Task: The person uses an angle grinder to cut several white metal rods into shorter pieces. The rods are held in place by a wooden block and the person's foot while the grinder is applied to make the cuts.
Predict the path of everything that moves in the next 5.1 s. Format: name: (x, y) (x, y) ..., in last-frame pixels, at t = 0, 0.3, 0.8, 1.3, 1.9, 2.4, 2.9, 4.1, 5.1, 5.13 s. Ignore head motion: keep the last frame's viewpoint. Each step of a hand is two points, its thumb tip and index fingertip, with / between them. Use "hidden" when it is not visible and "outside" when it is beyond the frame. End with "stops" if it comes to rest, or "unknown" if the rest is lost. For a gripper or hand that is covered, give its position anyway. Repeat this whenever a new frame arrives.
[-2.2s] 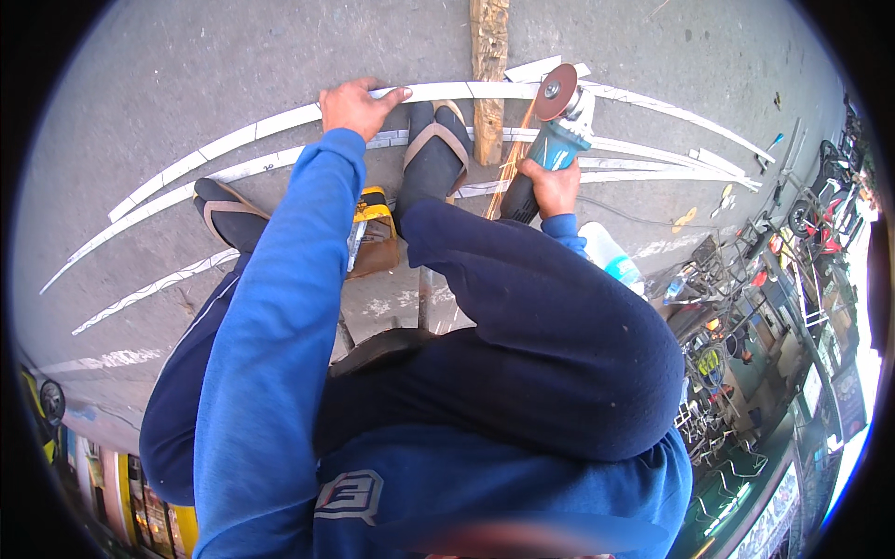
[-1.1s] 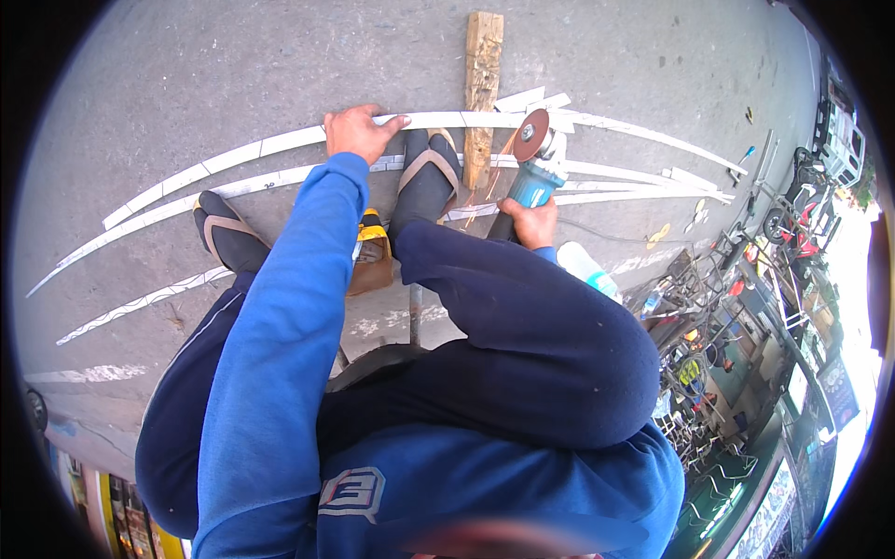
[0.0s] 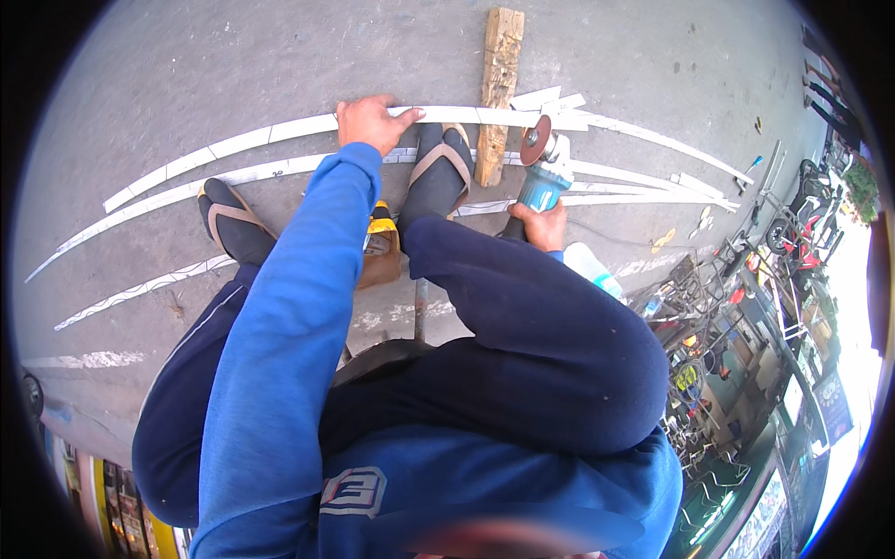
teal angle grinder: (543, 182) (552, 172) (538, 178) (535, 179) (531, 184) (540, 179) (561, 191) (545, 198) stops
long white marked metal strip: (338, 122) (327, 123) (327, 125) (327, 126) (326, 127) (337, 115) (362, 115) (370, 72) stops
left hand: (423, 114)/(393, 111) (411, 122)/(389, 111) (398, 126)/(382, 109) (396, 127)/(379, 111) (395, 125)/(376, 109) (396, 121)/(373, 103) (442, 116)/(431, 100) (451, 104)/(442, 89) stops
right hand: (513, 202)/(532, 194) (526, 192)/(543, 181) (529, 201)/(527, 183) (532, 203)/(520, 183) (534, 211)/(510, 188) (545, 208)/(515, 181) (548, 213)/(549, 188) (526, 226)/(544, 203) stops

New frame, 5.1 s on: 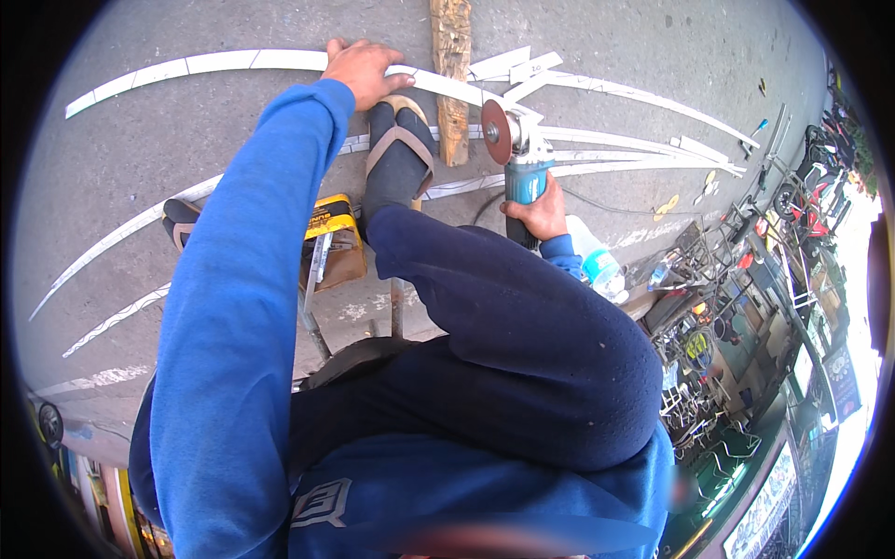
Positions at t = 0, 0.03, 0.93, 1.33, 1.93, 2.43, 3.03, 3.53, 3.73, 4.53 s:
teal angle grinder: (524, 172) (524, 171) (524, 163) (524, 154) (526, 154) (527, 149) (527, 139) (528, 157) (528, 137) (532, 150)
long white marked metal strip: (310, 60) (310, 60) (309, 58) (310, 57) (313, 57) (317, 56) (320, 55) (320, 54) (320, 54) (330, 55)
right hand: (504, 203)/(525, 175) (504, 203)/(525, 175) (504, 194)/(528, 169) (511, 187)/(531, 158) (512, 183)/(531, 155) (501, 178)/(530, 154) (501, 173)/(528, 147) (502, 188)/(528, 164) (502, 171)/(530, 148) (508, 181)/(535, 158)

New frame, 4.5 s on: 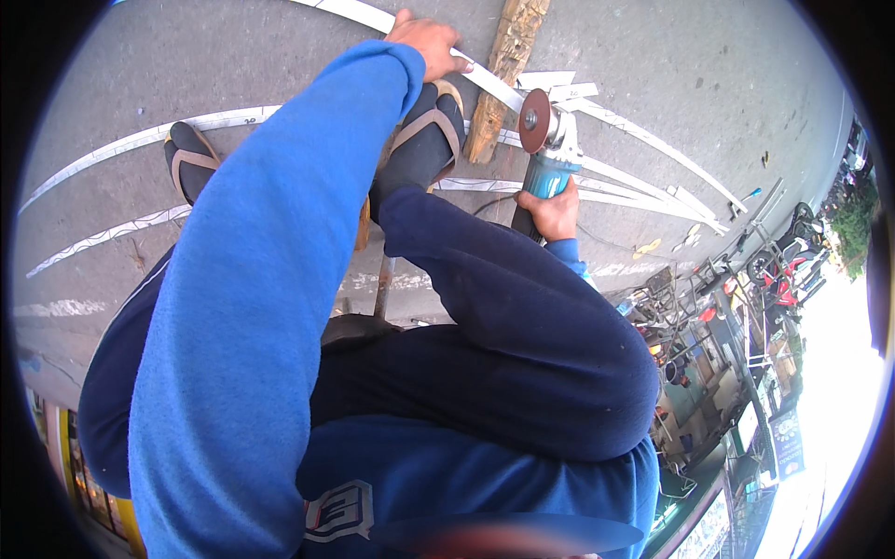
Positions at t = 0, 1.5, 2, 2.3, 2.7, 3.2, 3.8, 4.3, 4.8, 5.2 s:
teal angle grinder: (548, 166) (550, 165) (549, 166) (546, 169) (547, 170) (555, 163) (549, 172) (568, 151) (576, 152) (577, 170)
long white marked metal strip: (386, 22) (386, 23) (387, 23) (387, 21) (388, 22) (386, 21) outside (351, 9) stops
left hand: (465, 68)/(449, 53) (468, 71)/(448, 49) (467, 68)/(447, 45) (465, 70)/(446, 53) (466, 67)/(447, 48) (465, 70)/(445, 52) (476, 57)/(473, 30) (451, 62)/(462, 42) (454, 61)/(464, 43) (381, 34)/(396, 14)
right hand: (520, 190)/(549, 175) (525, 190)/(550, 171) (523, 192)/(547, 174) (516, 194)/(544, 177) (521, 197)/(549, 180) (544, 197)/(546, 173) (543, 204)/(538, 174) (561, 182)/(593, 159) (570, 181)/(601, 160) (550, 183)/(580, 175)

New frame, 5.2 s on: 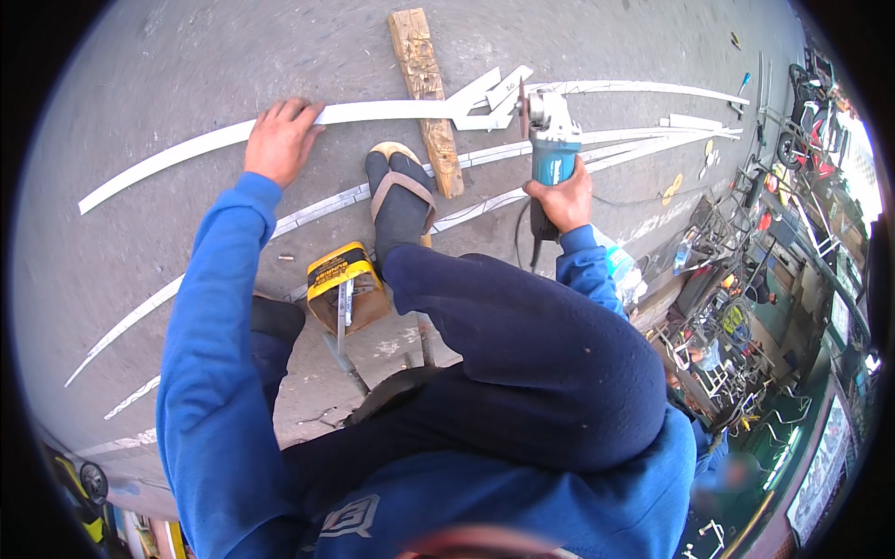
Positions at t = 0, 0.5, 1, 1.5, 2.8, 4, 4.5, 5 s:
teal angle grinder: (552, 155) (543, 170) (515, 179) (496, 181) (498, 192) (503, 175) (505, 170) (508, 167)
long white marked metal strip: (273, 124) (296, 111) (303, 153) (313, 165) (342, 159) (340, 160) stops
left hand: (314, 129)/(317, 107) (394, 84)/(378, 80) (375, 129)/(341, 133) (380, 137)/(349, 145) (389, 139)/(361, 149) stops
right hand: (532, 181)/(559, 158) (515, 196)/(536, 178) (487, 208)/(511, 184) (479, 209)/(493, 182) (468, 214)/(494, 192) (473, 198)/(504, 176) (479, 193)/(506, 173) (480, 190)/(507, 170)

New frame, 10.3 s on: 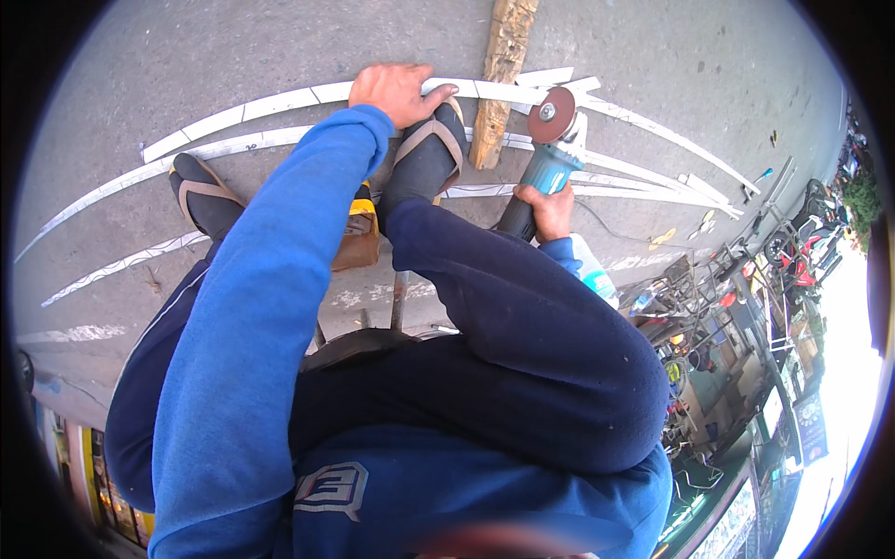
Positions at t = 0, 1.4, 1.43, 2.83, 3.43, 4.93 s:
teal angle grinder: (550, 165) (563, 159) (563, 161) (585, 182) (562, 175) (543, 180)
long white marked metal strip: (364, 89) (352, 86) (351, 86) (358, 65) (375, 48) (389, 37)
left hand: (452, 90)/(419, 83) (436, 81)/(405, 76) (436, 81)/(405, 76) (444, 68)/(447, 51) (418, 70)/(441, 47) (460, 76)/(455, 55)
right hand: (519, 188)/(535, 175) (549, 192)/(583, 171) (549, 195)/(583, 175) (556, 200)/(574, 193) (536, 195)/(551, 181) (521, 206)/(546, 184)

